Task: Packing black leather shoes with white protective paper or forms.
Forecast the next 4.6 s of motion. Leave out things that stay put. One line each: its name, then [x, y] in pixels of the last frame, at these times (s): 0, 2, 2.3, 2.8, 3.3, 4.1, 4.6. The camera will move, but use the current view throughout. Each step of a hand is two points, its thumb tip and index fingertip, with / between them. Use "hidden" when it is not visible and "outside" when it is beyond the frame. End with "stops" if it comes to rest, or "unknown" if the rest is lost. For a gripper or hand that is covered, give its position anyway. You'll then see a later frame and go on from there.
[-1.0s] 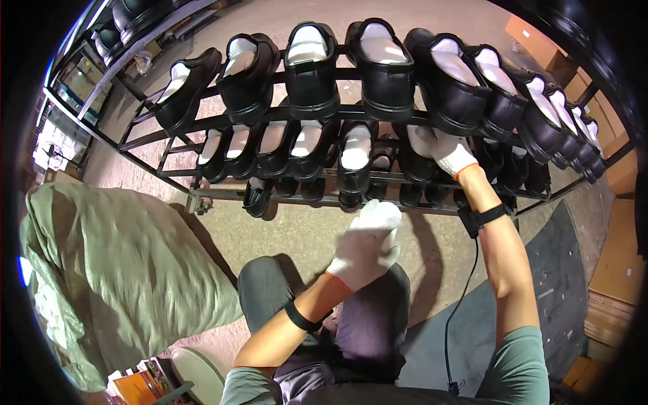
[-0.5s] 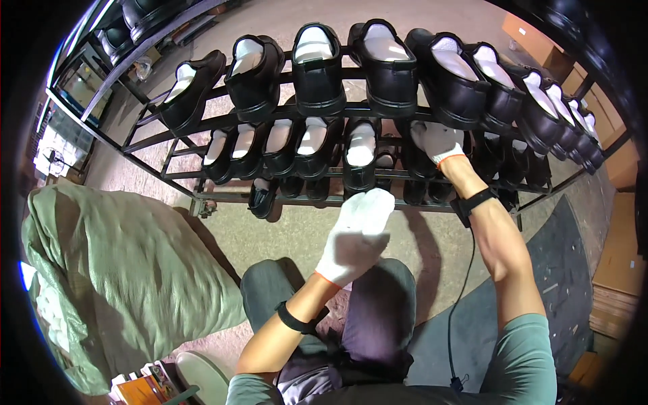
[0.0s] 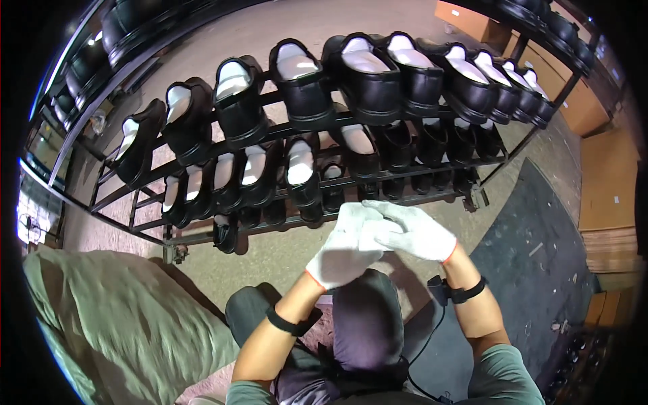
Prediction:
white foam shoe insert: [371, 227] hidden hidden hidden hidden [397, 143] [397, 143]
bunch of white foam shoe inserts: hidden hidden hidden [64, 278] [65, 308] [108, 275] [288, 273]
right hand: [381, 232]/[376, 192] [77, 321]/[65, 310] [54, 296]/[53, 290] [54, 282]/[69, 275] [55, 305]/[61, 288] [111, 234]/[105, 214] [318, 258]/[299, 228]

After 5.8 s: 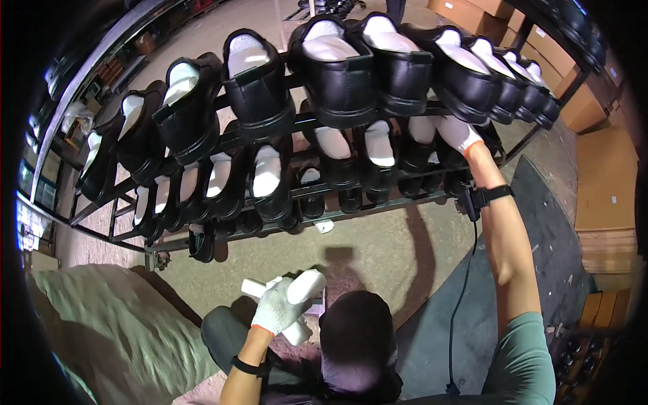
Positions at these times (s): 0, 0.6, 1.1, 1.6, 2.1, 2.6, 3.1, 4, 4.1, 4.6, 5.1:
bunch of white foam shoe inserts: [299, 302] [309, 273] [363, 248] [328, 284] [319, 281] [362, 257] hidden hidden hidden hidden hidden
white foam shoe insert: hidden hidden [401, 279] [465, 128] [456, 132] [457, 139] stops
white foam shoe insert: hidden hidden hidden hidden hidden [393, 231] [511, 130] [494, 131] [479, 137] [488, 120] [486, 131]
white foam shoe insert: hidden hidden hidden hidden hidden [378, 293] [369, 281] [334, 286] [325, 289] [332, 277] [377, 257]
left hand: [307, 303]/[297, 290] [317, 280]/[307, 260] [389, 289]/[378, 258] [342, 281]/[339, 261] [331, 274]/[328, 255] [370, 273]/[370, 236] [355, 250]/[356, 245] [316, 265]/[320, 266] [315, 267]/[319, 269] [319, 263]/[324, 264] [358, 246]/[372, 250]
right hand: [426, 114]/[424, 99] [422, 128]/[427, 122] [406, 277]/[391, 240] [459, 117]/[466, 115] [451, 126]/[451, 128] [417, 225]/[415, 190] [513, 130]/[529, 131] [483, 128]/[482, 127] [484, 130]/[483, 126] [483, 123]/[488, 122] [378, 270]/[390, 242]

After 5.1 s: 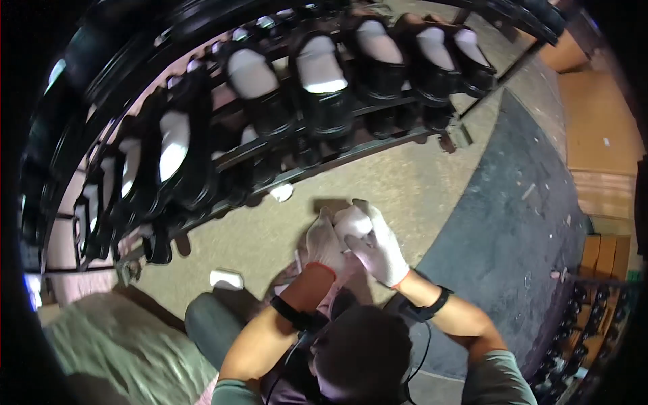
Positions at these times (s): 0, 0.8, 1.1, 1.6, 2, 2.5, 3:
white foam shoe insert: [352, 223] [463, 102] [455, 103] [448, 107] [444, 109] [437, 114] hidden
white foam shoe insert: [282, 191] [287, 190] [293, 208] [290, 210] [293, 214] [343, 219] [440, 115]
left hand: [329, 208]/[349, 210] [292, 214]/[285, 196] [291, 231]/[287, 209] [292, 230]/[285, 211] [296, 231]/[289, 214] [331, 223]/[343, 208] [352, 248]/[346, 218]
right hand: [357, 237]/[367, 200] [456, 93]/[476, 89] [436, 94]/[443, 91] [433, 101]/[438, 102] [434, 98]/[439, 94] [399, 197]/[390, 160] [434, 111]/[457, 97]

